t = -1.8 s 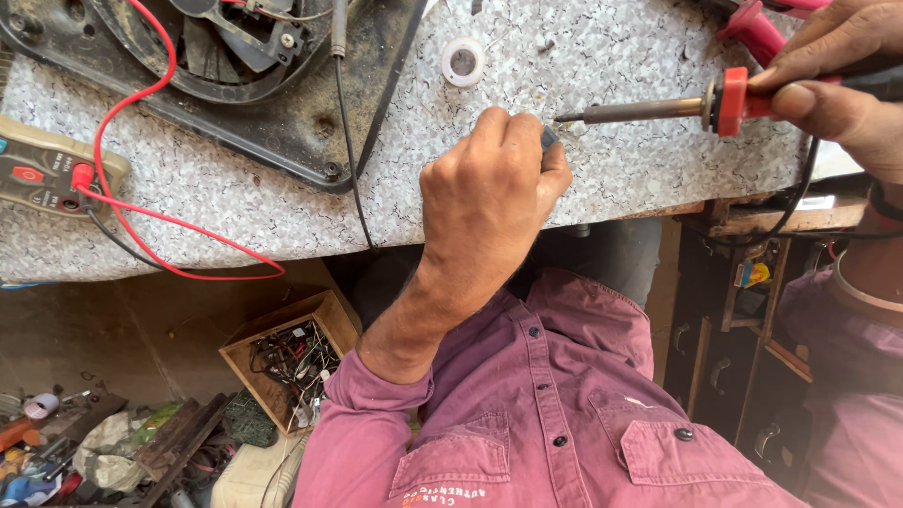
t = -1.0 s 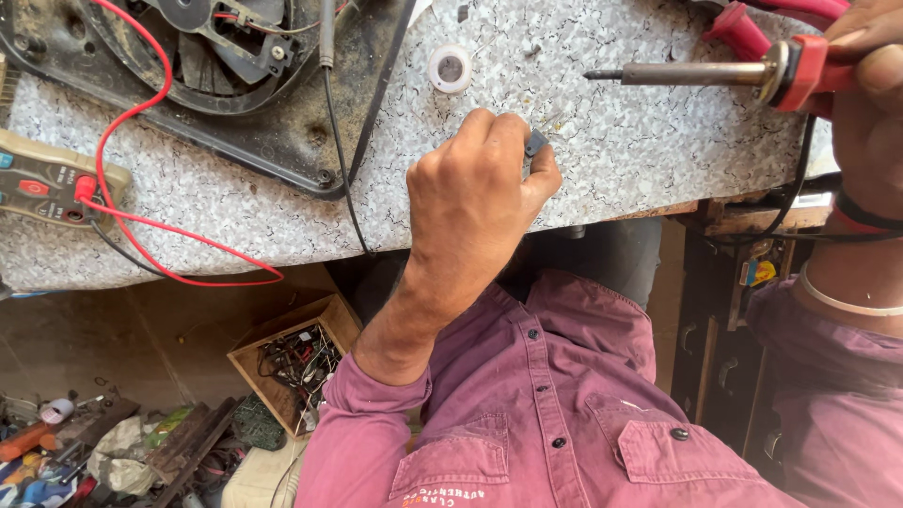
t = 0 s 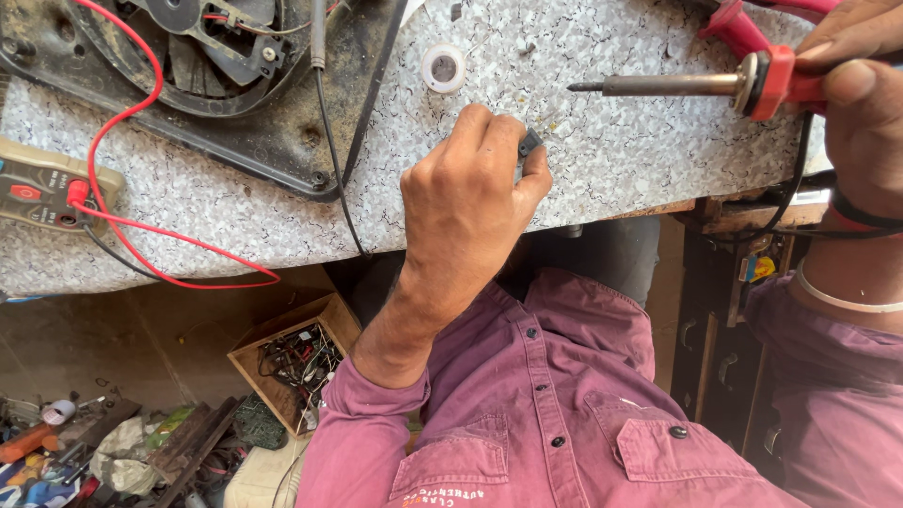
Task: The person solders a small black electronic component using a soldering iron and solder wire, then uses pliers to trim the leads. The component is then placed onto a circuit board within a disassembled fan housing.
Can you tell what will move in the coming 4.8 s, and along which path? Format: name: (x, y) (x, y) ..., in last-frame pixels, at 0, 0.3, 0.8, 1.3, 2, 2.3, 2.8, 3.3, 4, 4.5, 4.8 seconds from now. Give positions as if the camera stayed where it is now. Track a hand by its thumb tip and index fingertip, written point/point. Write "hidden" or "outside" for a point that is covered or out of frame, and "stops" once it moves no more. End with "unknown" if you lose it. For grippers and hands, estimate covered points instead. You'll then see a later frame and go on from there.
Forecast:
red-handled soldering iron: (769, 83) (772, 83) (785, 77) (789, 75) (803, 69) (808, 67) (808, 63) (778, 85) (789, 77) (787, 76) (781, 80)
small black component with leads: (529, 143) (531, 142) (550, 144) (550, 144) (550, 144) (550, 144) (551, 146) (544, 135) (523, 129) hidden hidden
left hand: (537, 150)/(515, 143) (541, 152)/(519, 141) (550, 126)/(537, 110) (544, 100)/(552, 95) (542, 97)/(557, 94) (565, 146)/(532, 116) (566, 156)/(533, 164) (582, 155)/(539, 168) (563, 138)/(560, 109) (563, 163)/(563, 124) (555, 174)/(559, 139)
right hand: (854, 77)/(822, 78) (856, 78)/(822, 78) (863, 75)/(828, 79) (872, 69)/(835, 76) (886, 57)/(840, 72) (887, 55)/(842, 66) (889, 49)/(843, 55) (851, 90)/(820, 71) (870, 76)/(834, 69) stops

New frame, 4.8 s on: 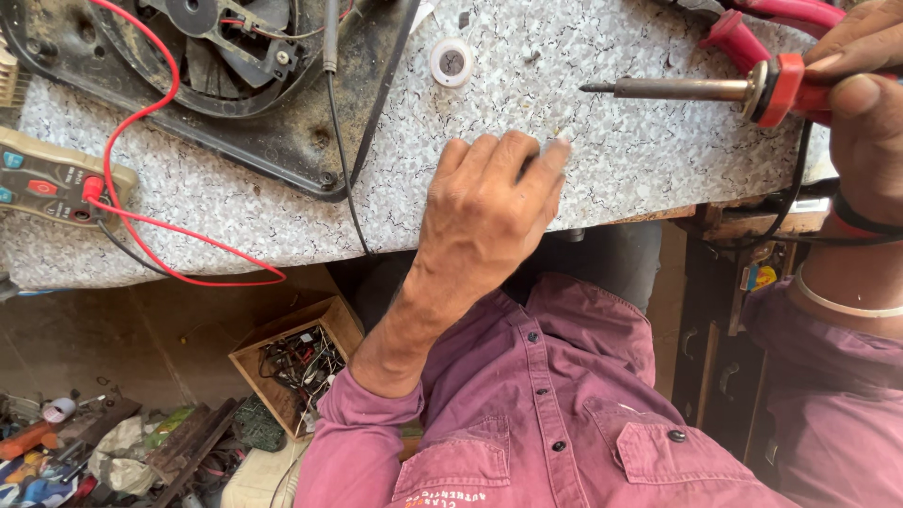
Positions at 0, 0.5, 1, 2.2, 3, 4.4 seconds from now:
red-handled soldering iron: (780, 92) (779, 89) (781, 89) (778, 88) (815, 47) (809, 21)
small black component with leads: hidden hidden hidden (533, 161) (530, 141) hidden
left hand: (558, 179)/(561, 146) (549, 179)/(558, 156) (547, 172)/(576, 140) (540, 179)/(532, 142) (488, 89)/(458, 37) (557, 92)/(557, 59)
right hand: (862, 90)/(826, 82) (861, 93)/(827, 85) (858, 96)/(825, 87) (856, 92)/(823, 85) outside/(856, 50) outside/(842, 49)

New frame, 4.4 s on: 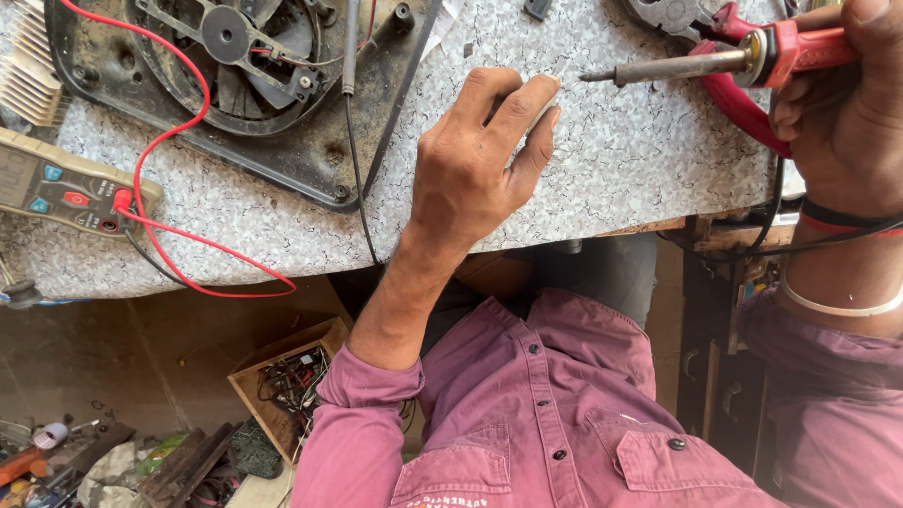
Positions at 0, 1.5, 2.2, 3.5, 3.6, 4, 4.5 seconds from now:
red-handled soldering iron: (779, 54) (787, 64) (730, 125) (707, 135) stops
left hand: (554, 113)/(554, 83) (534, 174)/(528, 144) (538, 169)/(530, 139) (512, 156)/(516, 148) stops
right hand: (870, 43)/(810, 79) (858, 34)/(781, 68) (812, 110)/(771, 123) (765, 126)/(742, 121) (761, 126)/(740, 121) (760, 121)/(738, 122) (755, 121)/(737, 117)

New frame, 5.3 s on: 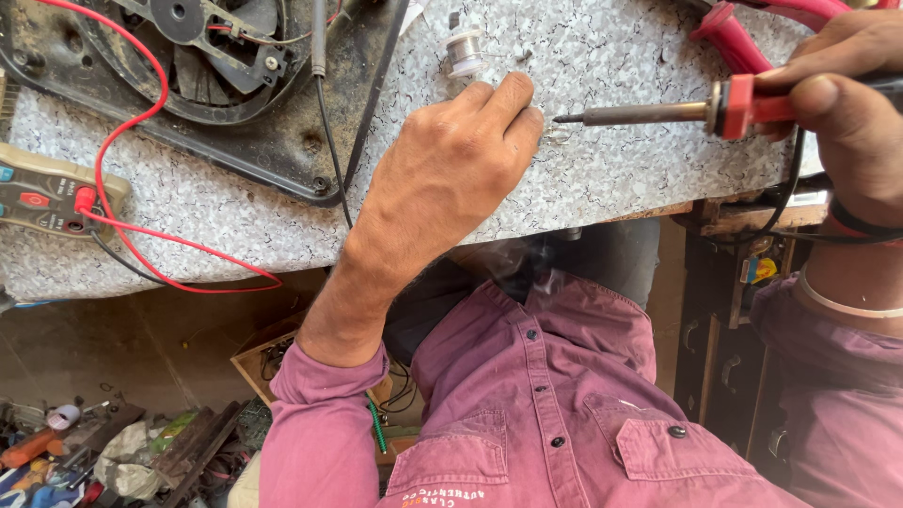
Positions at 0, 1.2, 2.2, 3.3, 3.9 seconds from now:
red-handled soldering iron: (736, 107) (768, 106) (733, 109) (754, 105) (721, 119)
small black component with leads: hidden (531, 139) (532, 136) (525, 121) (522, 121)
left hand: (509, 140)/(516, 125) (531, 150)/(527, 127) (538, 140)/(530, 121) (532, 134)/(527, 108) (534, 137)/(528, 107)
right hand: (813, 95)/(780, 91) (864, 97)/(812, 95) (803, 97)/(775, 95) (825, 106)/(799, 92) (761, 140)/(759, 107)

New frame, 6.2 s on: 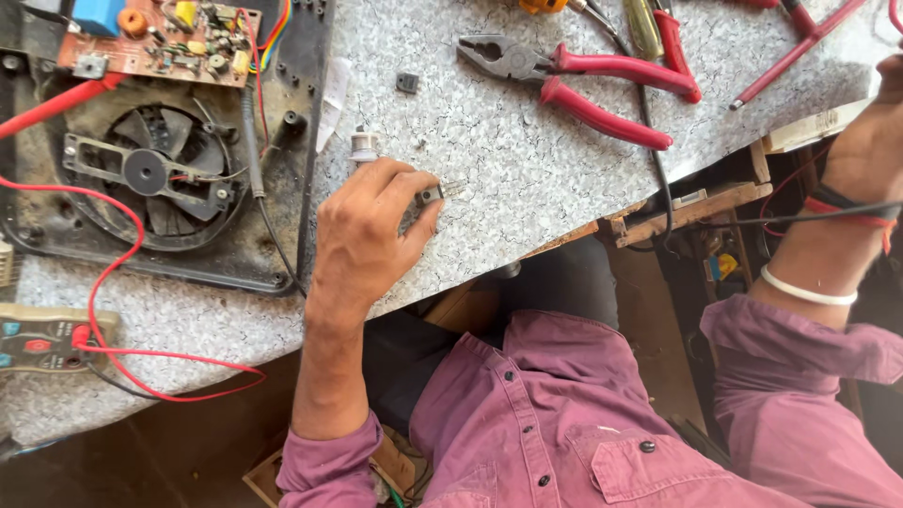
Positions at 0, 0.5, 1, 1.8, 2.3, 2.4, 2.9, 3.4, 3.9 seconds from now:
small black component with leads: (430, 195) (432, 192) (431, 191) (431, 187) (428, 191) (415, 188) (416, 190) (462, 150) (458, 146)
left hand: (439, 203)/(431, 182) (442, 202)/(432, 179) (440, 196)/(429, 182) (425, 187)/(415, 180) (419, 191)/(412, 183) (412, 181)/(406, 175) (417, 190)/(411, 178) (424, 198)/(410, 181) (125, 55)/(67, 21)

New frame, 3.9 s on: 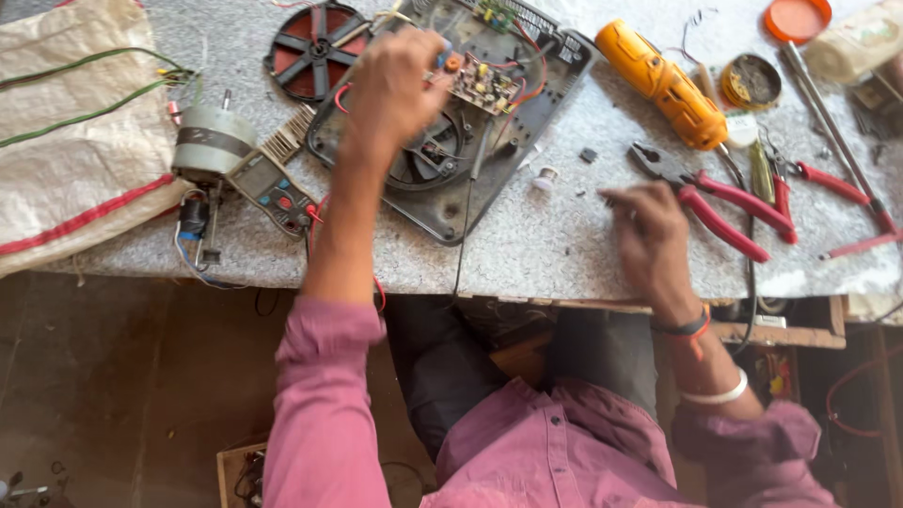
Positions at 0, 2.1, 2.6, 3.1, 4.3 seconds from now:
small black component with leads: (611, 200) hidden hidden (494, 59) (474, 93)
brown circuit board: (473, 79) (460, 81) (496, 70) (509, 106) (495, 122)
black plastic housing with fan: (454, 124) (453, 97) (483, 112) stops
left hand: (449, 78)/(440, 52) (406, 74)/(414, 38) (460, 78)/(442, 61) (495, 136)/(480, 104) (482, 149)/(464, 54)
right hand: (616, 210)/(605, 195) (573, 2)/(563, 13) outside (497, 57)/(492, 43) (485, 100)/(476, 87)

